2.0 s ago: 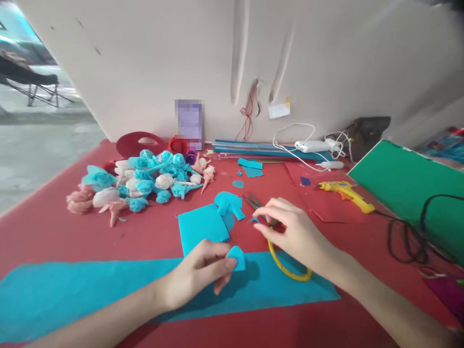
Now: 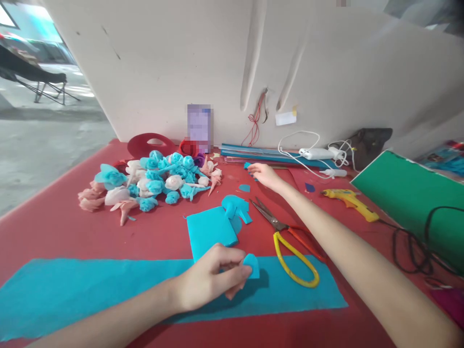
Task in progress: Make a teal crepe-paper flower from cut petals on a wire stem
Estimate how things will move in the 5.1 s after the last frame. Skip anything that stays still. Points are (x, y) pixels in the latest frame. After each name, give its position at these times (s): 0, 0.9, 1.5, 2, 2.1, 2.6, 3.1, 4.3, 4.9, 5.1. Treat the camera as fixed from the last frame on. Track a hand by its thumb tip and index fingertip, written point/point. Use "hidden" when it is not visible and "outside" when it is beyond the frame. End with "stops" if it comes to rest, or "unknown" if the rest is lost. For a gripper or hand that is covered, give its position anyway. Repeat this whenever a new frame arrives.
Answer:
folded teal crepe-paper petal stack: (252, 266) (246, 231) (212, 174) (219, 183) (218, 181) (217, 182) (228, 192) (232, 199) (242, 205) (262, 231)
scissors with red and yellow handles: (283, 231) (283, 234) (302, 214) (262, 252) (261, 252) (261, 250) (264, 248) (291, 238) (293, 244) (299, 246)
left hand: (256, 268)/(236, 291) (245, 230)/(239, 261) (210, 177)/(204, 202) (217, 183)/(215, 199) (216, 183)/(215, 199) (217, 182)/(211, 201) (232, 196)/(223, 217) (235, 207)/(229, 227) (244, 211)/(240, 229) (260, 241)/(259, 251)
right hand: (245, 169)/(245, 167) (297, 254)/(286, 223) (289, 220)/(281, 222) (284, 309)/(234, 263) (281, 308)/(234, 266) (280, 298)/(232, 261) (267, 280)/(240, 258) (280, 229)/(271, 254) (292, 244)/(285, 229) (277, 236)/(271, 224)

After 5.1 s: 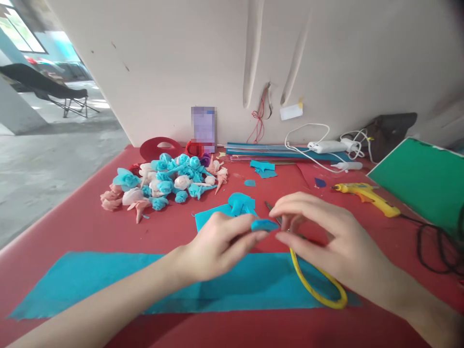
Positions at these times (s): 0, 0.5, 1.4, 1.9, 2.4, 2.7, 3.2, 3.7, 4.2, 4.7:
folded teal crepe-paper petal stack: (264, 225) (273, 238) hidden hidden (262, 223) (261, 231) (271, 246) (264, 220) (254, 217) (259, 225)
left hand: (262, 235)/(262, 245) (265, 248)/(281, 234) (284, 277)/(298, 243) (273, 243)/(271, 214) (262, 227)/(249, 254) (264, 239)/(253, 255) (277, 259)/(269, 288) (264, 224)/(264, 252) (256, 220)/(256, 245) (259, 225)/(259, 249)
right hand: (278, 230)/(273, 219) (288, 240)/(285, 241) (260, 221)/(251, 234) unknown

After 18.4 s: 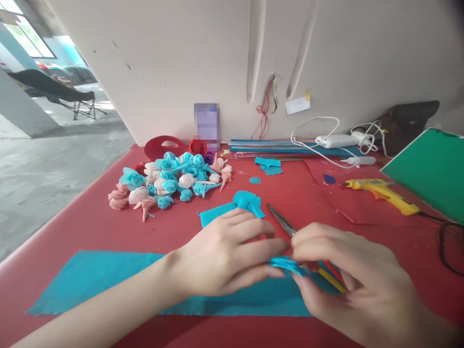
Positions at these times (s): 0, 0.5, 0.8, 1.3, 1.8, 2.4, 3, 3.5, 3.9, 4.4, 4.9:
folded teal crepe-paper petal stack: (286, 264) (288, 258) (284, 244) (290, 256) (294, 267) (299, 271) (297, 266) (297, 269) (298, 267) (303, 273) (301, 271)
left hand: (287, 282)/(287, 250) (275, 257)/(293, 261) (278, 253)/(285, 244) (272, 251)/(293, 268) (275, 263)/(287, 283) (272, 262)/(288, 285) (274, 259)/(293, 283) (286, 274)/(293, 296) (271, 259)/(299, 283) (267, 253)/(289, 276) (286, 272)/(293, 287)
right hand: (302, 267)/(299, 271) (297, 264)/(296, 261) (281, 256)/(289, 271) (284, 266)/(307, 294) (291, 280)/(320, 311) (291, 277)/(319, 309) (293, 275)/(322, 307) (297, 275)/(310, 310) (297, 276)/(317, 310) (298, 282)/(314, 308) (303, 279)/(322, 313)

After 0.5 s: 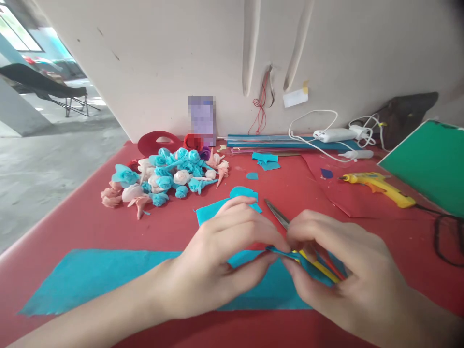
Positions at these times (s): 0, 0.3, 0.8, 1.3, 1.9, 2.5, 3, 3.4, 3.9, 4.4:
folded teal crepe-paper petal stack: (283, 254) (279, 239) (286, 252) (289, 263) (294, 267) (292, 262) (293, 265) (293, 263) (298, 269) (296, 267)
left hand: (269, 253)/(288, 257) (273, 248)/(279, 240) (266, 247)/(288, 264) (269, 260)/(282, 280) (266, 258)/(283, 282) (268, 256)/(288, 279) (280, 272)/(287, 293) (265, 256)/(293, 279) (261, 250)/(284, 272) (281, 269)/(287, 284)
right hand: (292, 260)/(292, 256) (276, 252)/(285, 267) (280, 262)/(303, 289) (286, 276)/(315, 307) (286, 273)/(314, 305) (288, 271)/(318, 302) (293, 271)/(306, 306) (292, 272)/(312, 306) (294, 277)/(309, 304) (298, 274)/(317, 308)

